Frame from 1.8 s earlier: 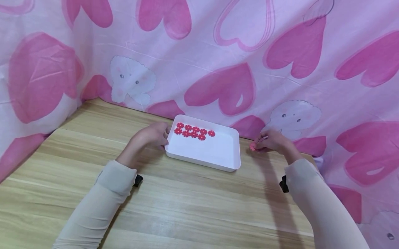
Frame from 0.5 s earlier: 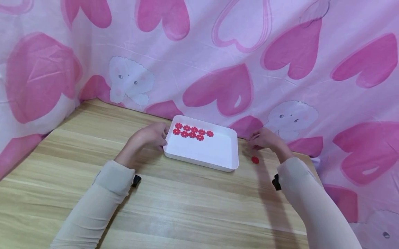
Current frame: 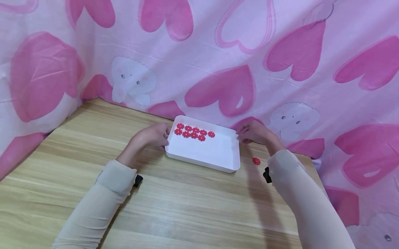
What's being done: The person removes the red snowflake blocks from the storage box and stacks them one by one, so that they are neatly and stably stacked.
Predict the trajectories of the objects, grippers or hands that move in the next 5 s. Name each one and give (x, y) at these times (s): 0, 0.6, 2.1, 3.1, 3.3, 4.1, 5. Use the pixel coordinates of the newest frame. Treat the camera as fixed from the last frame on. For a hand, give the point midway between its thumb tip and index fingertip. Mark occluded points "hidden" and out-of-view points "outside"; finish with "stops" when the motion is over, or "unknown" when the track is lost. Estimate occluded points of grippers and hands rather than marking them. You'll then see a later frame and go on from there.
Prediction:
red snowflake block: (211, 134) (211, 134) (212, 138) (229, 137) (234, 137) (256, 155) (255, 159)
right hand: (238, 136) (223, 133) (214, 139) (231, 137) (237, 138) (260, 156) (260, 160)

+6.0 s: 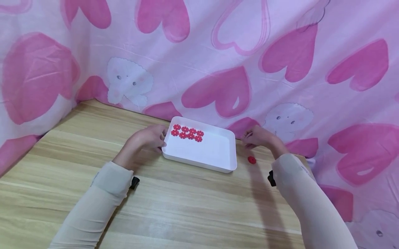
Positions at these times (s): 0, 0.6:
right hand: (244, 142) (227, 136)

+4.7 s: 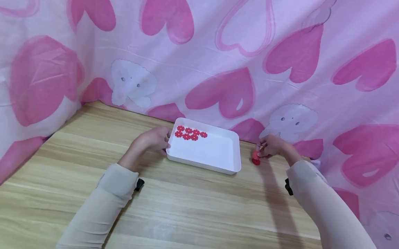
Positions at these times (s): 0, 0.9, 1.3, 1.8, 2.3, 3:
right hand: (259, 155) (260, 160) (260, 159) (260, 158) (251, 146) (231, 136)

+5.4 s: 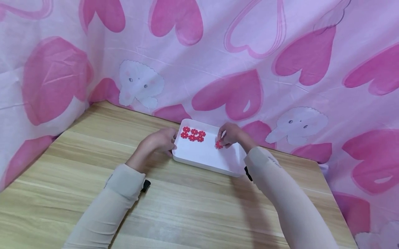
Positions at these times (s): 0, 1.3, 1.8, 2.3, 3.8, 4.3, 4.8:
red snowflake block: (219, 145) (252, 147) (262, 158) (262, 161) stops
right hand: (220, 143) (255, 147) (266, 158) (266, 162) (261, 165) (255, 149) (237, 140)

